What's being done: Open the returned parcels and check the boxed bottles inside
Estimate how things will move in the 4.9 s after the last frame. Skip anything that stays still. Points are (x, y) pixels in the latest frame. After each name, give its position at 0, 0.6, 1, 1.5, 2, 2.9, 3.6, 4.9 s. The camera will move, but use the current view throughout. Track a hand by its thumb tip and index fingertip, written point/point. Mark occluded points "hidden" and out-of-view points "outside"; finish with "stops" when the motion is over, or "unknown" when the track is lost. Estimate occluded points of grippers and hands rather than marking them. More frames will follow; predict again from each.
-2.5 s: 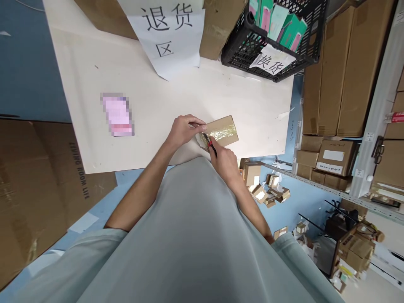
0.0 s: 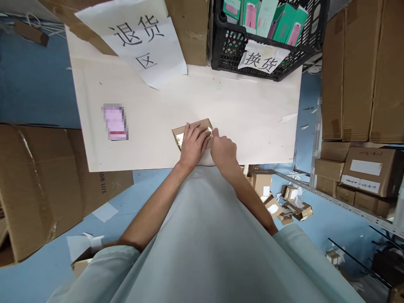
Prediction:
small cardboard parcel: (191, 137) (186, 139) (174, 146) (192, 138) (201, 135) (198, 134) (196, 140) (198, 138)
red and black utility knife: hidden (233, 143) (227, 141) (225, 147) stops
left hand: (209, 137)/(213, 135) (198, 143)/(200, 137) (143, 159)/(140, 145) (171, 151)/(162, 137) (185, 147)/(180, 144) (184, 150)/(170, 130) (176, 153)/(178, 138) (184, 147)/(185, 126)
right hand: (216, 144)/(214, 130) (231, 145)/(234, 136) (228, 146)/(233, 138) (206, 143)/(210, 139) unknown

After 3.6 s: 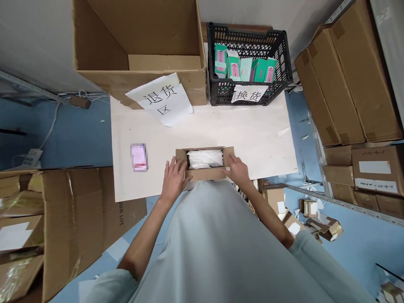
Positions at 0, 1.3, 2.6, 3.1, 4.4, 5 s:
bunch of white packing material: (206, 158) (205, 159) (207, 148) (205, 128) (201, 130) (201, 130)
left hand: (190, 174)/(191, 162) (196, 169)/(195, 151) (200, 147)/(204, 147) (197, 127)/(201, 126) (208, 164)/(212, 156) (206, 163)/(207, 154)
right hand: (222, 167)/(223, 157) (217, 166)/(214, 153) unknown

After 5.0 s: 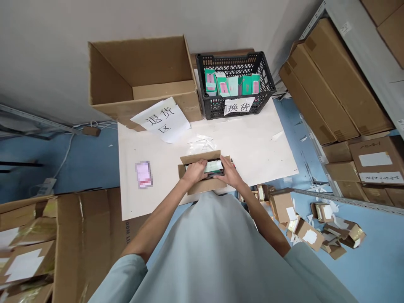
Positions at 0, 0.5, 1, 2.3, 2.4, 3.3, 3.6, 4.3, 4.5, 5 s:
green and pink bottle box: (208, 167) (207, 163) (207, 158) (221, 163) (230, 161) (273, 156) (277, 156) (274, 166) (264, 168) (257, 161)
light green bottle: hidden hidden hidden hidden hidden hidden hidden (245, 149) (244, 142) (238, 141)
left hand: (206, 173)/(206, 165) (209, 164)/(206, 153) (200, 150)/(199, 150) (226, 168)/(220, 157) (233, 165)/(225, 153) (257, 141)/(252, 138) (257, 143)/(256, 140) (247, 157)/(252, 148) (247, 138)/(242, 133) (238, 127)/(231, 124)
right hand: (214, 176)/(218, 155) (209, 170)/(223, 150) (205, 169)/(210, 154) (218, 178)/(232, 163) (226, 176)/(237, 162) (255, 168)/(254, 156) (257, 170)/(254, 155) (254, 178)/(247, 163) (255, 178)/(250, 164) (252, 171)/(258, 161)

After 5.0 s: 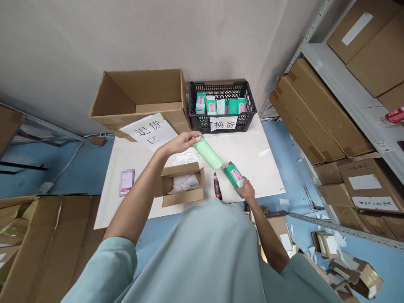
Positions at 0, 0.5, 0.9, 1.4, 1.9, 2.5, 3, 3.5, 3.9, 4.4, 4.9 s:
light green bottle: (208, 153) (216, 161) (219, 161) (221, 163) (220, 162) (222, 166) (223, 162) (223, 164) stops
left hand: (203, 140)/(204, 138) (210, 146)/(211, 147) (206, 138)/(208, 145) (210, 149)/(214, 140) (216, 149)/(214, 143) (210, 146)/(213, 144) (215, 149)/(212, 144) (215, 147)/(215, 146) (213, 149)/(212, 143) (215, 149)/(214, 146) (218, 149)/(215, 147)
right hand: (235, 187)/(242, 177) (220, 179)/(230, 162) (224, 175)/(221, 171) (233, 170)/(215, 178) (218, 183)/(229, 165) (233, 177)/(222, 178) (235, 171)/(229, 169) (222, 181)/(230, 168) (233, 177)/(226, 177) (228, 178)/(222, 177) (223, 183)/(227, 173)

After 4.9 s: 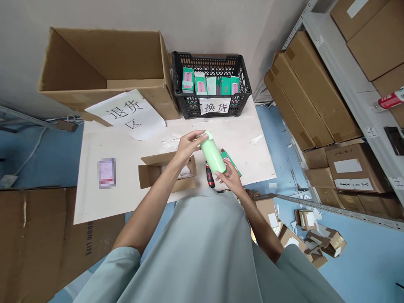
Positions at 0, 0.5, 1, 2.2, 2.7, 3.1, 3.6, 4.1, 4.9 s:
green and pink bottle box: (231, 165) (231, 165) (228, 162) (220, 167) (217, 165) (210, 162) (212, 163) (213, 167) (211, 163)
light green bottle: (213, 154) (218, 155) (208, 152) (203, 145) (195, 147) (200, 151) hidden hidden hidden
left hand: (209, 135)/(206, 133) (210, 142)/(207, 136) (198, 140)/(194, 136) (197, 138)/(189, 129) (185, 139)/(178, 131) (200, 154)/(195, 144) (207, 158)/(206, 150) (205, 153)/(207, 151) (211, 151)/(211, 154)
right hand: (216, 172)/(220, 160) (231, 160)/(216, 169) (225, 161)/(221, 165) (224, 178)/(229, 166) (220, 176)/(227, 163) (213, 175)/(220, 159) (213, 175)/(218, 161) (216, 179)/(219, 165) (220, 160)/(210, 165)

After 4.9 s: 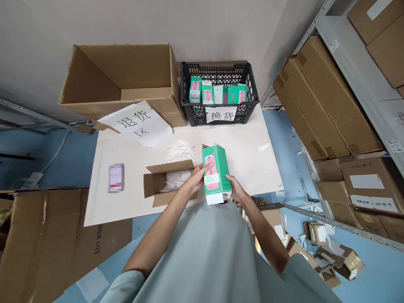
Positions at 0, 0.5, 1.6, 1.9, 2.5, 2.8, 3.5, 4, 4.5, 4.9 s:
bunch of white packing material: (181, 151) (181, 151) (181, 151) (181, 151) (182, 155) (182, 159) (176, 179) stops
green and pink bottle box: (216, 173) (224, 157) (214, 87) stops
small white packing scrap: hidden hidden hidden hidden hidden hidden (165, 151) (165, 151) (175, 153) (169, 150)
left hand: (214, 164)/(215, 165) (228, 153)/(221, 142) (138, 173)/(139, 169) (148, 157)/(146, 149) (179, 163)/(178, 144) (177, 159)/(182, 157) (164, 181)/(175, 177) (156, 165)/(160, 164) (174, 158)/(175, 154) (165, 151)/(169, 150)
right hand: (224, 172)/(213, 176) (226, 164)/(226, 153) (204, 175)/(205, 174) (198, 162)/(199, 157) (186, 165)/(185, 146) (184, 161)/(182, 157) (182, 182)/(177, 177) (180, 164)/(180, 162) (182, 156)/(181, 151) (173, 150)/(174, 152)

